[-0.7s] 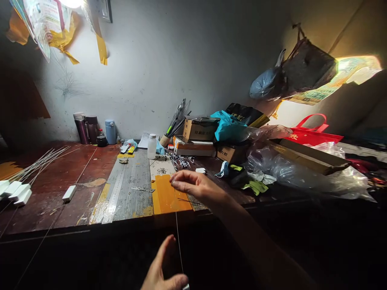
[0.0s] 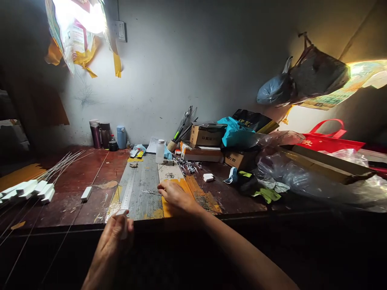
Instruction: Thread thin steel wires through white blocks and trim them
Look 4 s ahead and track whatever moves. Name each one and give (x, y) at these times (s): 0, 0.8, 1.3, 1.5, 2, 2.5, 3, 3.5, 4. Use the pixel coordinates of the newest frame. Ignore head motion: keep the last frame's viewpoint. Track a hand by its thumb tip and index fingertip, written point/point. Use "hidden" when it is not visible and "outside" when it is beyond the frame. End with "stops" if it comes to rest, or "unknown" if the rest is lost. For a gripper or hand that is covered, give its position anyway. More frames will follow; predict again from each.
white block with thin steel wire: (123, 222) (107, 252) (126, 260) (128, 259) (131, 262) (136, 263) stops
flat black blade tool: hidden (162, 182) (143, 221) (144, 223) (145, 226) (150, 221) (149, 226) (144, 236) (144, 237)
left hand: (128, 215)/(128, 212) (109, 256)/(113, 248) (125, 263)/(130, 253) (128, 261)/(132, 253) (131, 262)/(135, 255) (129, 269)/(130, 263) (128, 274)/(130, 275) (130, 271)/(132, 274) (131, 272)/(133, 274)
right hand: (158, 193)/(156, 194) (167, 190)/(165, 191) (156, 228)/(153, 231) (156, 231)/(154, 233) (157, 234)/(153, 236) (159, 231)/(157, 232) (162, 237)/(160, 241) (159, 245)/(155, 250) (158, 249)/(154, 254)

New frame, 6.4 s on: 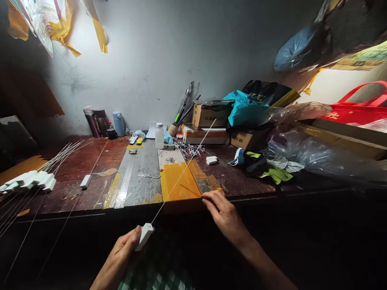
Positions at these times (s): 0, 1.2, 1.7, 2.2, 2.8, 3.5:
white block with thin steel wire: (144, 237) hidden hidden (111, 240) (115, 216) (110, 216)
right hand: (206, 200)/(201, 199) (204, 199)/(196, 196) (173, 212)/(167, 227) (130, 190)/(128, 192) (120, 192)/(119, 187) (131, 182)/(128, 171)

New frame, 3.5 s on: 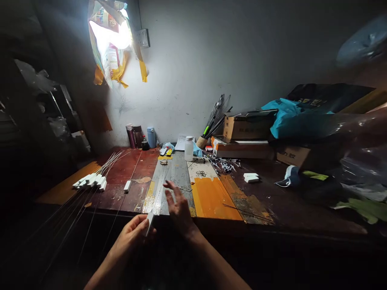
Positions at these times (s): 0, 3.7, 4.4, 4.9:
white block with thin steel wire: (148, 224) (248, 262) (245, 257) (237, 253)
left hand: (150, 218)/(151, 219) (255, 257)/(255, 259) (255, 253)/(254, 260) (249, 249)/(246, 256)
right hand: (166, 194)/(164, 183) outside outside outside

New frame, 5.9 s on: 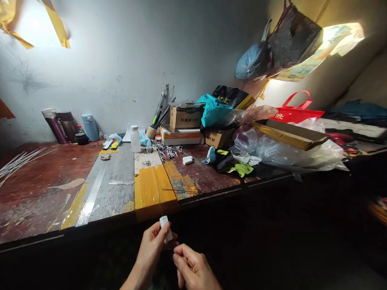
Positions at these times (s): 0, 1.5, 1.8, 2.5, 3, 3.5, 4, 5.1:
white block with thin steel wire: (166, 228) (164, 216) (173, 225) (167, 232) (165, 234) (166, 236) (166, 237) (173, 221)
thin dark metal rod: (175, 190) (175, 190) (175, 190) (175, 190) (172, 194) (178, 195) (174, 198) (175, 187)
left hand: (173, 221)/(174, 228) (170, 212)/(172, 214) (179, 220)/(181, 226) (170, 227)/(174, 227) (169, 230)/(173, 229) (169, 233)/(173, 232) (170, 234)/(173, 232) (178, 218)/(180, 225)

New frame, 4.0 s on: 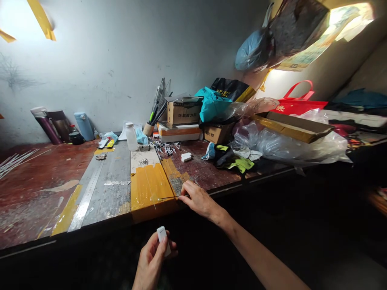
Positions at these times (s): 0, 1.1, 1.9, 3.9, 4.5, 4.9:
white block with thin steel wire: (163, 239) (170, 222) (166, 220) (168, 219) (170, 222) (170, 224)
thin dark metal rod: (171, 197) (172, 186) stops
left hand: (167, 236)/(171, 233) (175, 218)/(178, 225) (170, 215)/(172, 225) (173, 216)/(177, 220) (175, 217)/(176, 227) (173, 219)/(176, 228)
right hand: (181, 196)/(183, 197) (178, 253)/(179, 247) (174, 246)/(173, 262) unknown

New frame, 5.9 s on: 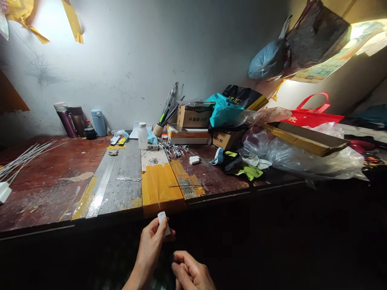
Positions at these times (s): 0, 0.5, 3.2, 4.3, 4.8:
white block with thin steel wire: (164, 223) (163, 218) hidden (177, 220) (175, 213)
left hand: (170, 217)/(171, 225) (168, 213)/(171, 217) (221, 286)/(217, 276) (181, 223)/(179, 227) (179, 214)/(178, 219)

